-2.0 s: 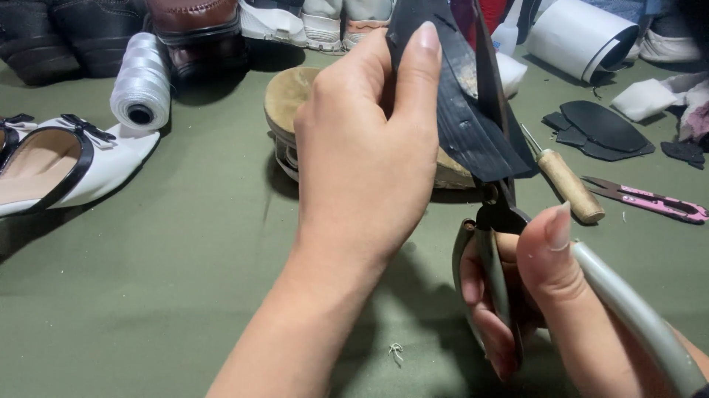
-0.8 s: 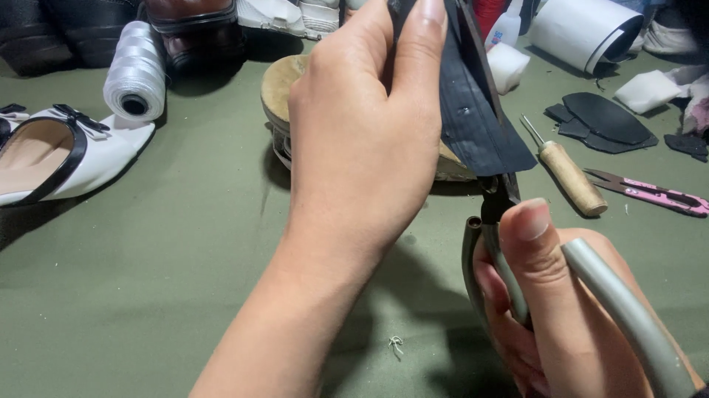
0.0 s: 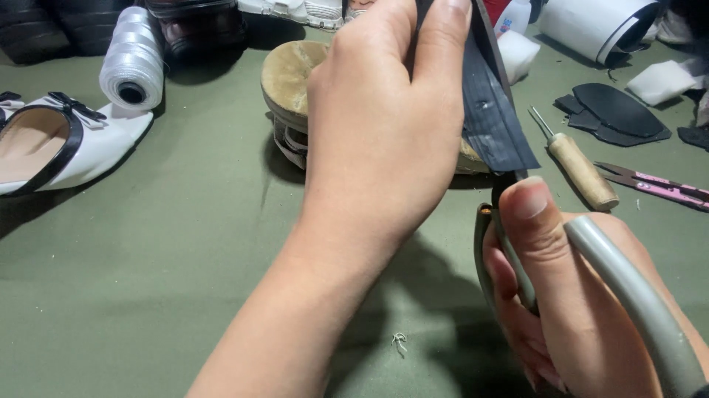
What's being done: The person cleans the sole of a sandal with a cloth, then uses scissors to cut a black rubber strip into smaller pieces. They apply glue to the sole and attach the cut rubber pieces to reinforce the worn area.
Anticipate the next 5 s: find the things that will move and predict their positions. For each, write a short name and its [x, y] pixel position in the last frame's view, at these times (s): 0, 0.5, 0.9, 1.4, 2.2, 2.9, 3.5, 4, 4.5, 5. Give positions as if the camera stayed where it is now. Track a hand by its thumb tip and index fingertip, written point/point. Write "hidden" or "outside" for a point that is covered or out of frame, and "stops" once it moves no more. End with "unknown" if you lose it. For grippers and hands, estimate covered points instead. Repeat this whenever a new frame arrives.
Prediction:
large grey-handled scissors: [510, 190] [500, 189] [501, 162] [506, 163] [526, 146] [514, 170] [514, 174] [613, 92] [567, 45] [484, 160]
black rubber piece: [485, 94] [480, 88] [487, 69] [492, 76] [521, 74] [512, 114] [507, 121] [465, 70] [456, 28] outside
left hand: outside/[428, 79] outside/[416, 62] outside/[412, 47] outside/[422, 49] outside/[484, 56] [494, 48]/[462, 109] [492, 62]/[458, 119] outside/[403, 52] [450, 11]/[430, 39] outside
right hand: [543, 162]/[489, 287] [545, 153]/[478, 281] [559, 121]/[479, 259] [544, 131]/[498, 253] [601, 99]/[500, 232] [582, 100]/[514, 249] [552, 110]/[515, 252] [684, 57]/[532, 177] [551, 53]/[503, 148] [557, 143]/[425, 251]

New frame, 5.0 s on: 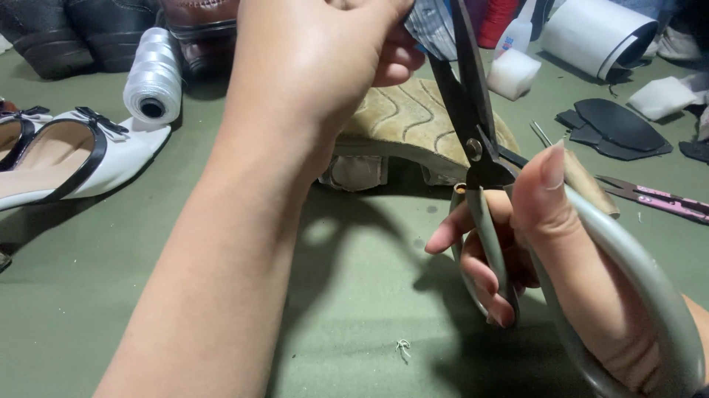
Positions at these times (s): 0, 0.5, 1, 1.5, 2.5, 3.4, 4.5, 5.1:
black rubber piece: [432, 24] [433, 28] [439, 32] [434, 33] hidden [466, 35] [452, 55] [435, 64]
left hand: outside/[386, 11] outside/[404, 16] outside/[416, 23] outside/[406, 15] unknown
right hand: [556, 156]/[431, 259] [541, 141]/[433, 259] [551, 141]/[442, 264] [545, 138]/[488, 272] [556, 145]/[475, 270] [538, 142]/[485, 263] [517, 147]/[455, 260] [488, 173]/[512, 283]

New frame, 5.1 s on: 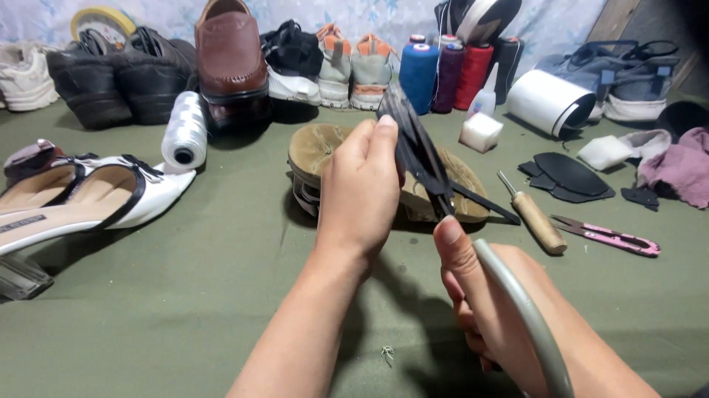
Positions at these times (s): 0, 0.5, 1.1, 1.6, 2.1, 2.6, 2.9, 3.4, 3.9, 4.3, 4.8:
large grey-handled scissors: [445, 210] [454, 219] [451, 216] [446, 218] [451, 218] [457, 212] [463, 214] [452, 213] [455, 219] [454, 218] [463, 215]
black rubber piece: [407, 138] [418, 141] [417, 135] [413, 135] [424, 143] [435, 141] [440, 144] [429, 146] [439, 158] [439, 157] [452, 167]
left hand: [388, 121]/[377, 168] [401, 121]/[382, 175] [399, 112]/[383, 168] [395, 115]/[379, 170] [408, 114]/[391, 164] [414, 110]/[398, 164] [415, 106]/[398, 165] [402, 108]/[387, 158] [413, 118]/[400, 168] [414, 115]/[403, 167] [433, 139]/[420, 185]
right hand: [447, 215]/[471, 301] [467, 207]/[443, 312] [464, 206]/[458, 311] [446, 215]/[457, 310] [470, 200]/[436, 303] [485, 191]/[449, 292] [477, 199]/[464, 297] [456, 206]/[462, 302] [477, 191]/[446, 302] [466, 199]/[456, 302] [480, 190]/[454, 289]

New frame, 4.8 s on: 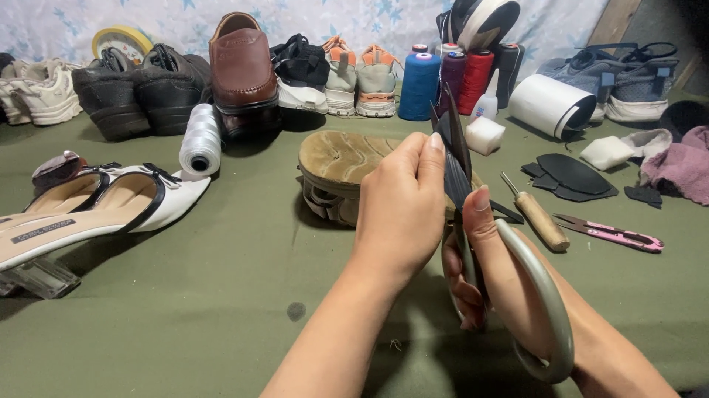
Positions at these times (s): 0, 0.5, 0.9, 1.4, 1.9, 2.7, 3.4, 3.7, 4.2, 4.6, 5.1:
large grey-handled scissors: [464, 210] [473, 207] [477, 207] [489, 197] [495, 209] [589, 182] [527, 168] [579, 145] [506, 121] [497, 74] [447, 182]
black rubber piece: [453, 166] [461, 157] [467, 163] [484, 164] [482, 173] [403, 178] [317, 165] [321, 152] [381, 140] [406, 164] [323, 145]
narrow black rubber strip: [498, 208] [498, 208] [498, 208] [498, 208] [498, 208] [498, 208] [485, 204] [500, 202] stops
wooden-handled awl: [538, 218] [538, 218] [538, 218] [538, 218] [538, 218] [538, 218] [511, 184] [542, 190] [550, 195] [557, 199] [568, 206]
left hand: [434, 140]/[423, 184] [443, 125]/[430, 171] [441, 135]/[439, 166] [463, 131]/[459, 161] [466, 143]/[463, 173] [391, 139]/[396, 160] [309, 127]/[311, 143] [321, 157]/[310, 127] [386, 142]/[382, 122] [409, 156]/[407, 136] [320, 131]/[313, 128]
right hand: [479, 186]/[457, 281] [486, 183]/[476, 275] [491, 180]/[474, 277] [510, 156]/[494, 258] [515, 160]/[492, 258] [566, 173]/[534, 225] [495, 207]/[514, 201] [536, 178]/[549, 177] [509, 120]/[447, 182] [440, 100]/[425, 129] [425, 186]/[407, 231]

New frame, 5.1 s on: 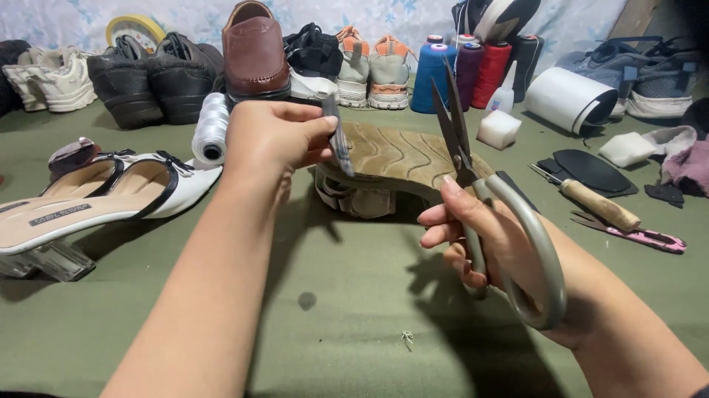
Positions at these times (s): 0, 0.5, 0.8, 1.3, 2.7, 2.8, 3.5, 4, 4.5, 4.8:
large grey-handled scissors: [466, 175] [450, 187] [462, 174] [481, 172] [457, 190] [457, 189] [463, 183] [462, 185] [478, 194] [480, 190]
black rubber piece: [337, 135] [338, 82] [400, 92] [404, 96] [420, 71] [423, 69] [419, 67] [417, 65] [437, 90] [437, 81]
left hand: [335, 120]/[327, 117] [333, 94]/[332, 98] [400, 103]/[398, 108] [400, 106]/[385, 117] [431, 83]/[414, 85] [431, 85]/[419, 86] [428, 79]/[417, 81] [420, 73]/[421, 122] [436, 100]/[433, 145] [433, 94]/[432, 142]
right hand: [443, 178]/[423, 224] [468, 182]/[412, 247] [487, 173]/[416, 234] [511, 166]/[432, 234] [477, 188]/[423, 245] [474, 186]/[421, 248] [486, 170]/[462, 262] [473, 178]/[452, 265] [512, 173]/[455, 270] [497, 177]/[472, 274]

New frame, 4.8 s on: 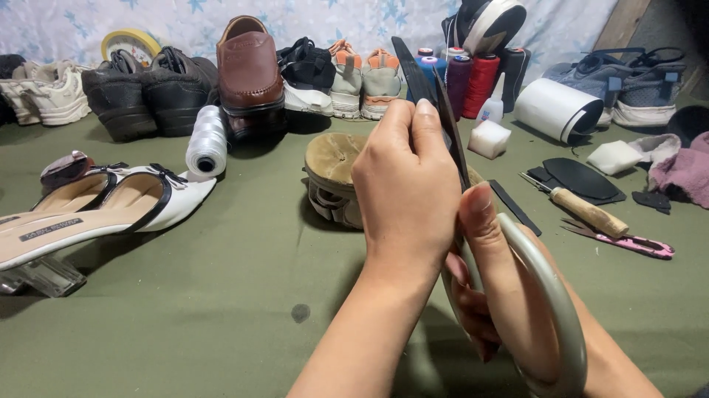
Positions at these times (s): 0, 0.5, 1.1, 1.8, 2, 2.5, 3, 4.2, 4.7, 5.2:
large grey-handled scissors: [468, 199] [475, 201] [459, 203] [486, 197] [487, 201] [490, 199] [517, 198] [637, 179] [582, 202] hidden
black rubber piece: [423, 95] [434, 105] [425, 106] [456, 99] [460, 105] [466, 108] [498, 130] [381, 186] [370, 214] [383, 178]
left hand: [420, 107]/[421, 152] [435, 119]/[431, 165] [413, 88]/[397, 141] [443, 87]/[429, 130] [451, 96]/[439, 134] [448, 85]/[440, 141] [485, 106]/[474, 158] [376, 164]/[395, 180] [368, 231]/[390, 200] [373, 187]/[351, 176]
right hand: [482, 186]/[463, 281] [501, 186]/[469, 283] [487, 185]/[463, 282] [538, 184]/[454, 282] [534, 187]/[453, 280] [514, 187]/[486, 286] [553, 179]/[507, 284] [578, 184]/[573, 224] [565, 244]/[586, 243] unknown

